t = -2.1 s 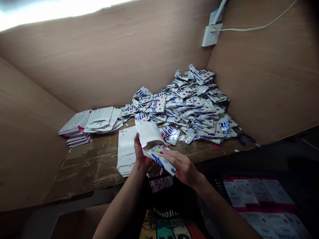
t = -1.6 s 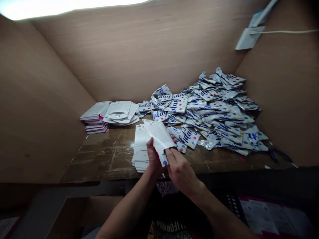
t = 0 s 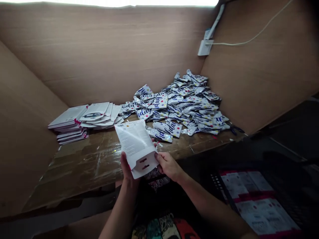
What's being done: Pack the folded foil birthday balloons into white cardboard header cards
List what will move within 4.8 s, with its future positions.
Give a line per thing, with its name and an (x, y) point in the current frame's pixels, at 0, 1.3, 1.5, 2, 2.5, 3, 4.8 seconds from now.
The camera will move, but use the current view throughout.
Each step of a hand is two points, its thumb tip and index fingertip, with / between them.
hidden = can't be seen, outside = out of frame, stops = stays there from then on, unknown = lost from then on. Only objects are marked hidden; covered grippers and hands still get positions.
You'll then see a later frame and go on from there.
white cardboard header card: (137, 147) (118, 136) (118, 138) (117, 143) (96, 111) stops
folded foil birthday balloon: (160, 135) (135, 149) (134, 153) (124, 155) hidden hidden hidden
white cardboard header card: hidden (134, 130) (134, 130) (134, 130) (132, 145) (121, 138) (119, 148)
folded foil birthday balloon: (170, 128) (170, 128) (170, 128) (170, 128) (170, 128) (170, 128) (162, 133)
left hand: (123, 150)/(144, 140) (110, 139)/(134, 131) unknown
right hand: (156, 152)/(155, 163) (139, 166)/(125, 155) (139, 161)/(122, 154) (127, 172)/(121, 157) (100, 119)/(101, 120) (122, 133)/(121, 125) (168, 129)/(171, 130)

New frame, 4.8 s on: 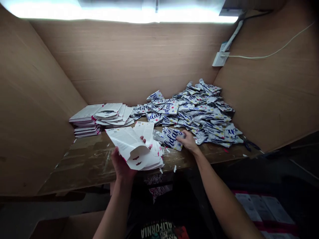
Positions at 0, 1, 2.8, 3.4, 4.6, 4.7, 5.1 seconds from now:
white cardboard header card: (130, 147) (129, 142) (109, 111) (109, 111) (109, 111) (109, 111) hidden
folded foil birthday balloon: (171, 138) (136, 151) hidden hidden hidden hidden hidden
white cardboard header card: (145, 133) (145, 133) (137, 148) (133, 145) (123, 112) (118, 103) (111, 108)
white cardboard header card: hidden hidden (146, 127) (146, 127) (146, 127) (146, 127) (139, 144)
left hand: (118, 146)/(132, 134) (116, 144)/(130, 135) (133, 149)/(143, 143) (120, 139)/(134, 131) (116, 135)/(120, 128) (119, 135)/(121, 131) (137, 143)/(131, 137)
right hand: (177, 134)/(180, 136) (132, 174)/(124, 157) (156, 151)/(151, 148) (174, 131)/(177, 131) (118, 122)/(121, 125) (114, 114)/(117, 115) (99, 122)/(104, 121)

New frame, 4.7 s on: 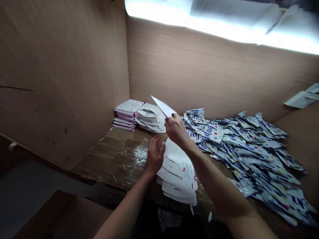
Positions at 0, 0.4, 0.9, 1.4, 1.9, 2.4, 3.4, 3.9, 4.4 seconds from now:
white cardboard header card: (164, 108) (151, 108) (147, 110) (147, 110) (147, 110) (147, 110) (147, 110) (147, 110) hidden
white cardboard header card: (177, 157) (173, 160) (173, 143) (195, 168) (189, 165) (179, 156) (172, 154) (161, 104) (148, 110)
folded foil birthday balloon: (192, 135) (192, 135) (192, 135) (192, 135) (192, 135) (210, 137) (178, 170) hidden hidden
white cardboard header card: hidden hidden hidden hidden (185, 145) (185, 145) (185, 145) (173, 159) hidden
left hand: (164, 144)/(164, 140) (170, 157)/(164, 147) (157, 146)/(158, 151) (174, 164)/(185, 162) (174, 157)/(182, 149) (165, 147)/(176, 143) (165, 152)/(179, 148) (171, 150)/(166, 141) unknown
right hand: (165, 120)/(164, 121) (141, 120)/(144, 120) (182, 162)/(187, 150) (204, 179)/(197, 184) (200, 163)/(197, 173) (224, 139)/(218, 138) (176, 201)/(179, 174) (155, 110)/(155, 110) (134, 120)/(139, 121)

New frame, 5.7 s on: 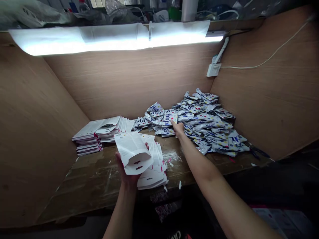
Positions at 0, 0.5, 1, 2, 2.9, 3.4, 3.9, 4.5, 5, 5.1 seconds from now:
white cardboard header card: (134, 153) (130, 151) (121, 152) (143, 150) (148, 153) (141, 156) (100, 133) (96, 127) stops
folded foil birthday balloon: hidden (162, 142) (138, 181) (175, 176) (162, 177) (158, 175) hidden hidden hidden hidden
left hand: (117, 152)/(137, 143) (120, 148)/(137, 143) (114, 151)/(133, 147) (130, 150)/(146, 143) (142, 153)/(157, 148) (137, 154)/(155, 149) (112, 141)/(123, 133) (93, 153)/(99, 139) (95, 145)/(102, 138) (95, 144)/(102, 137)

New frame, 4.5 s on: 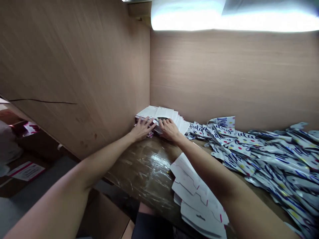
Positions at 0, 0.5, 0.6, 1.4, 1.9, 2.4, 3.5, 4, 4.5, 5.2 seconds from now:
stack of closed white and pink packs: (145, 119) (146, 118) (146, 117) (139, 132) (124, 158) (126, 154) stops
stack of filled white header cards: (171, 123) (171, 123) (171, 123) (171, 123) (171, 123) (173, 124) (172, 124) (172, 124) (153, 118) (154, 117)
left hand: (147, 134)/(156, 125) (150, 128)/(158, 124) (150, 127)/(157, 123) (137, 142)/(148, 138) (135, 170)/(146, 147) (161, 131)/(167, 118) (164, 117)/(163, 117) unknown
right hand: (160, 133)/(159, 120) (166, 128)/(159, 122) (165, 128)/(159, 122) (170, 134)/(170, 122) (170, 136)/(172, 125) (177, 127)/(180, 123) (165, 122)/(167, 119) (184, 130)/(187, 131) unknown

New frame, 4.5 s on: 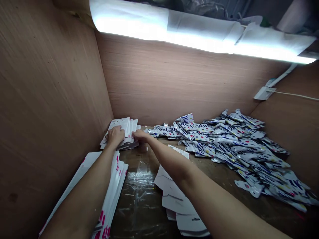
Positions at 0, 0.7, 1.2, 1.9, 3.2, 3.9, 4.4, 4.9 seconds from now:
white cardboard header card: (171, 167) (171, 167) (182, 166) (217, 196) (207, 192) (200, 166) (152, 155) (155, 153)
bunch of folded foil birthday balloons: (160, 131) (160, 131) (160, 131) (160, 131) (160, 131) (160, 131) (153, 134) (152, 129)
left hand: (126, 130)/(123, 128) (141, 114)/(132, 121) (177, 164)/(172, 166) (214, 196)/(208, 183) (193, 186)/(206, 176) (191, 161)/(203, 160) (147, 151)/(155, 149) (149, 149)/(156, 148)

